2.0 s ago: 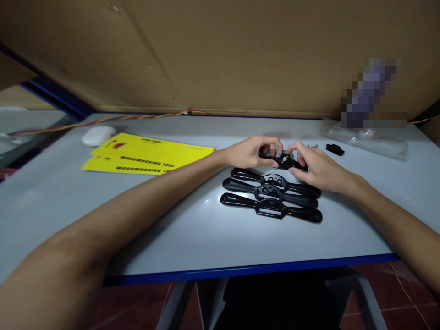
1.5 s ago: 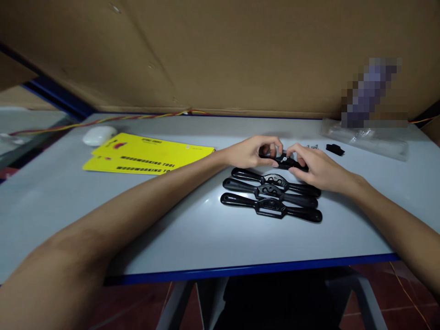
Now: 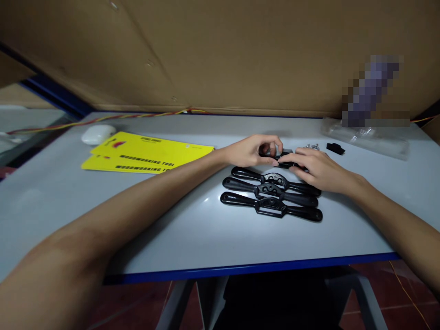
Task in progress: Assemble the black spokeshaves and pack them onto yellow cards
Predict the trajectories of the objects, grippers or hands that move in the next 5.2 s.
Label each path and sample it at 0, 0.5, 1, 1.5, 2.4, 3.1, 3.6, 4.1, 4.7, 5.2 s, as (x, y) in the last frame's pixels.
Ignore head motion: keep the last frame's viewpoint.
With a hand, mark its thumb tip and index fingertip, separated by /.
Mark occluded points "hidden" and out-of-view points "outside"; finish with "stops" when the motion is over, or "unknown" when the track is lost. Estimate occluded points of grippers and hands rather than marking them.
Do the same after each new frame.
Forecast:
left hand: (278, 165)/(278, 156) (278, 165)/(278, 155) (278, 165)/(278, 156) (279, 164)/(278, 155) (282, 160)/(266, 158) (279, 160)/(271, 160) (281, 160)/(267, 158) (281, 158)/(267, 159) (280, 155)/(265, 158) (281, 169)/(284, 151)
right hand: (291, 167)/(277, 164) (292, 168)/(289, 162) (291, 168)/(285, 167) (291, 168)/(281, 163) (290, 167)/(288, 158) (290, 167)/(289, 159) (290, 167)/(290, 159) (289, 168)/(289, 160) (290, 166)/(290, 161) (317, 137)/(320, 138)

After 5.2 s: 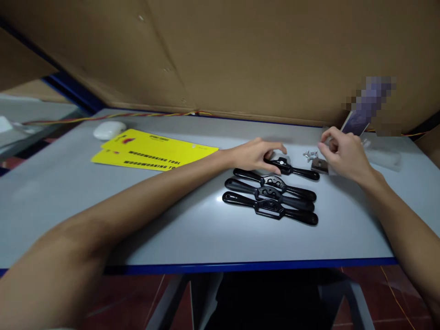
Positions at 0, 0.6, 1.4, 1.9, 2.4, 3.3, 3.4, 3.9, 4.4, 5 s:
black spokeshave with blade: (282, 166) (261, 143) stops
black spokeshave body: (274, 182) (274, 182) (279, 183) (284, 177) stops
steel spokeshave blade: (320, 164) (320, 164) (290, 171) (289, 170) (285, 170) (287, 171) (286, 172) (286, 171) (282, 170) (286, 169)
black blade cap: hidden hidden hidden hidden hidden (331, 156) (331, 155) (329, 154) (284, 174) (286, 175)
left hand: (281, 174)/(284, 157) (263, 146)/(263, 136) (279, 173)/(264, 175) (286, 158)/(272, 167) (277, 174)/(279, 174) (279, 177)/(276, 174) (279, 177)/(278, 173) (279, 179)/(281, 174) (282, 164)/(281, 172) (283, 179)/(281, 173)
right hand: (316, 146)/(319, 147) (316, 174)/(321, 163) (289, 171)/(299, 176) (287, 170)/(293, 175) (285, 171)/(287, 173) (333, 161)/(335, 155) (334, 162)/(334, 157) (330, 161)/(331, 152) (288, 181)/(286, 171) (316, 156)/(312, 147)

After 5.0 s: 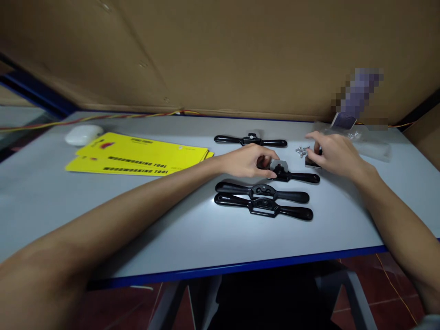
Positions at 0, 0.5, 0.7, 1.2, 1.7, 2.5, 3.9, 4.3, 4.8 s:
small silver screw: hidden hidden hidden hidden (297, 151) (282, 164) (281, 168) stops
right hand: (309, 150)/(305, 141) (302, 157)/(300, 158) (304, 160)/(298, 161) (304, 159)/(294, 161) (300, 154)/(297, 155) (286, 163)/(282, 168) (285, 169)/(285, 173) (284, 174)/(285, 181) (285, 176)/(287, 179)

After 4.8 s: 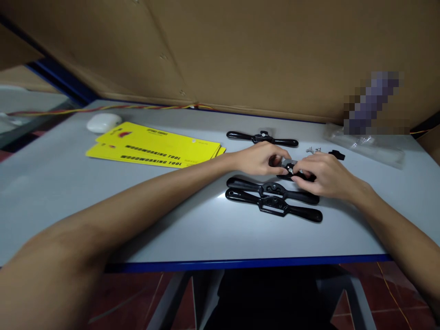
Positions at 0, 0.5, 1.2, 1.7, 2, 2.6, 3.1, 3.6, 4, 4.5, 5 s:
right hand: (295, 177)/(296, 180) (298, 175)/(287, 175) (300, 180)/(286, 179) (302, 176)/(289, 173) (298, 178)/(290, 170) (298, 179)/(289, 171) (298, 179)/(288, 181) (298, 179)/(283, 175) (297, 179)/(286, 175) (297, 178)/(283, 168) (296, 178)/(282, 170)

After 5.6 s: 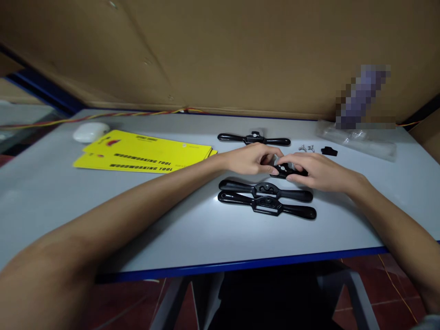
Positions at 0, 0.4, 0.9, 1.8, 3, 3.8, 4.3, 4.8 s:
right hand: (289, 177)/(277, 170) (290, 177)/(274, 173) (289, 177)/(274, 170) (289, 177)/(285, 166) (291, 172)/(286, 163) stops

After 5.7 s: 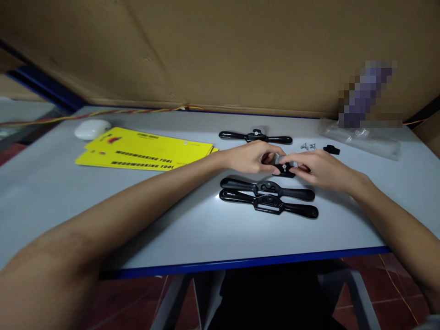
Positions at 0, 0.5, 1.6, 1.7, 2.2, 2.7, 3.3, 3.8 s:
left hand: (279, 173)/(281, 166) (279, 173)/(282, 166) (279, 173)/(282, 165) (279, 173)/(281, 165) (278, 170)/(280, 166) (283, 171)/(276, 166) stops
right hand: (294, 169)/(279, 168) (292, 170)/(285, 168) (292, 169)/(293, 171) (292, 169)/(290, 170) (292, 168)/(289, 176) (292, 168)/(283, 161) (292, 167)/(287, 166) (292, 167)/(287, 167)

